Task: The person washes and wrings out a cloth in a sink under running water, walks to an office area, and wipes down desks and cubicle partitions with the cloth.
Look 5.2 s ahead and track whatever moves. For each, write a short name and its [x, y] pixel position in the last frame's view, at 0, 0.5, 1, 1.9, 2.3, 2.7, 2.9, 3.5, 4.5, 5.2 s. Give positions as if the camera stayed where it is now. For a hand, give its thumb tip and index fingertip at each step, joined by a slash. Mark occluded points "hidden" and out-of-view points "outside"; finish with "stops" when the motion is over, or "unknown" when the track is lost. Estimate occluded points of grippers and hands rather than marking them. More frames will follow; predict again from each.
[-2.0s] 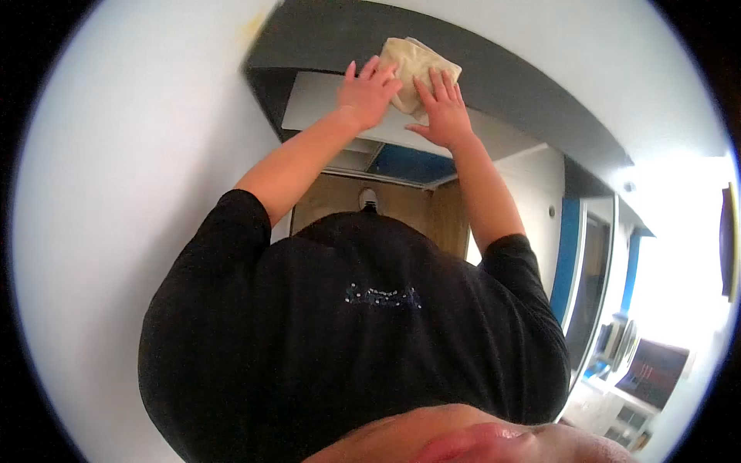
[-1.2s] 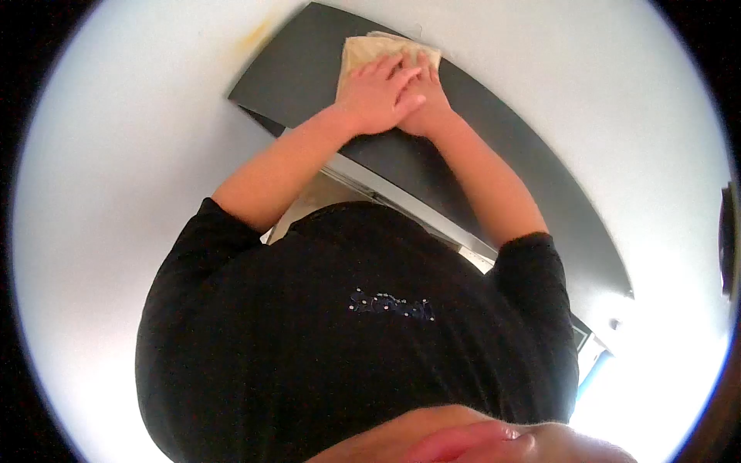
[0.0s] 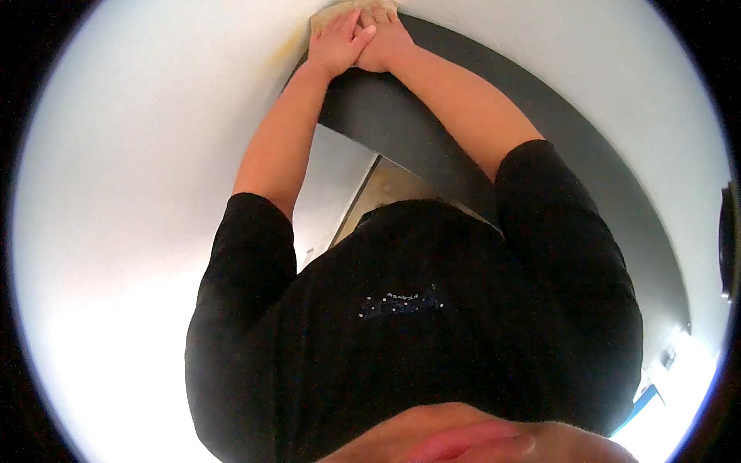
beige cloth: [353, 16] [448, 102] [463, 113] [590, 115] [595, 165] [650, 244] [664, 293] [667, 297] [598, 117] [671, 245]
left hand: [373, 31]/[358, 8] [481, 171]/[475, 111] [485, 183]/[492, 128] [572, 128]/[570, 93] [584, 192]/[584, 153] [642, 267]/[652, 241] [654, 316]/[663, 295] [660, 326]/[666, 304] [584, 124]/[593, 106] [658, 253]/[682, 239]
right hand: [348, 50]/[348, 14] [445, 158]/[448, 113] [458, 170]/[468, 129] [572, 165]/[593, 126] [565, 209]/[587, 175] [627, 259]/[646, 242] [645, 302]/[661, 292] [647, 294]/[662, 285] [565, 147]/[574, 130] [559, 377]/[569, 383]

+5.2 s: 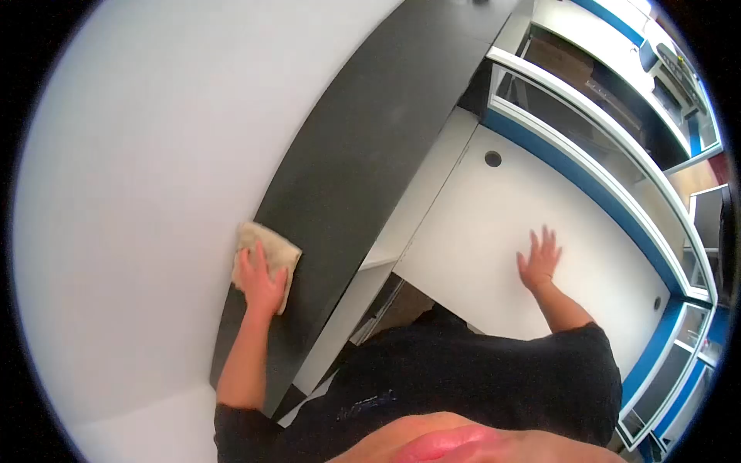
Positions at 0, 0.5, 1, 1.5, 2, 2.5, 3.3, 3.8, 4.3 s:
beige cloth: [266, 262] [384, 50] [419, 35] [392, 170] [294, 333] [294, 341] [450, 18] [460, 25] hidden
left hand: [281, 273]/[255, 247] [404, 47]/[376, 30] [479, 46]/[460, 23] [410, 206]/[416, 165] [309, 359]/[306, 338] [315, 369]/[293, 337] [457, 41]/[457, 10] [465, 31]/[448, 19] [463, 287]/[456, 274]
right hand: [516, 257]/[528, 232] [526, 274]/[539, 250] [526, 273]/[538, 249] [520, 272]/[532, 252] [425, 299]/[438, 279] [458, 305]/[476, 289] [535, 308]/[556, 299] [532, 302]/[553, 294] [529, 321]/[554, 315]

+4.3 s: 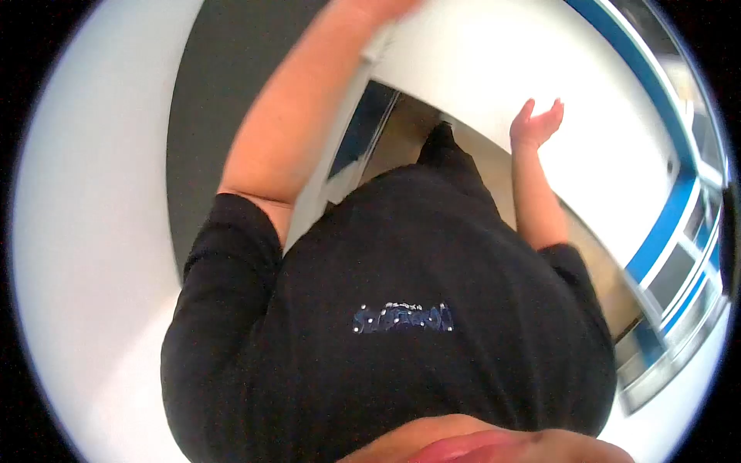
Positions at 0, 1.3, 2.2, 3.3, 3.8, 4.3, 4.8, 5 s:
beige cloth: hidden [284, 200] [416, 70] outside [504, 24] outside [537, 18] [614, 91]
left hand: outside [297, 184]/[286, 190] [454, 72]/[432, 62] outside [512, 32]/[517, 19] [400, 10]/outside [549, 50]/[543, 28] [618, 121]/[621, 107]
right hand: [528, 98]/[558, 97] [471, 145]/[477, 146] [561, 148]/[566, 139] [568, 144]/[604, 154] [555, 144]/[593, 151] [554, 139]/[592, 150] [584, 166]/[594, 159] [598, 224]/[607, 219]

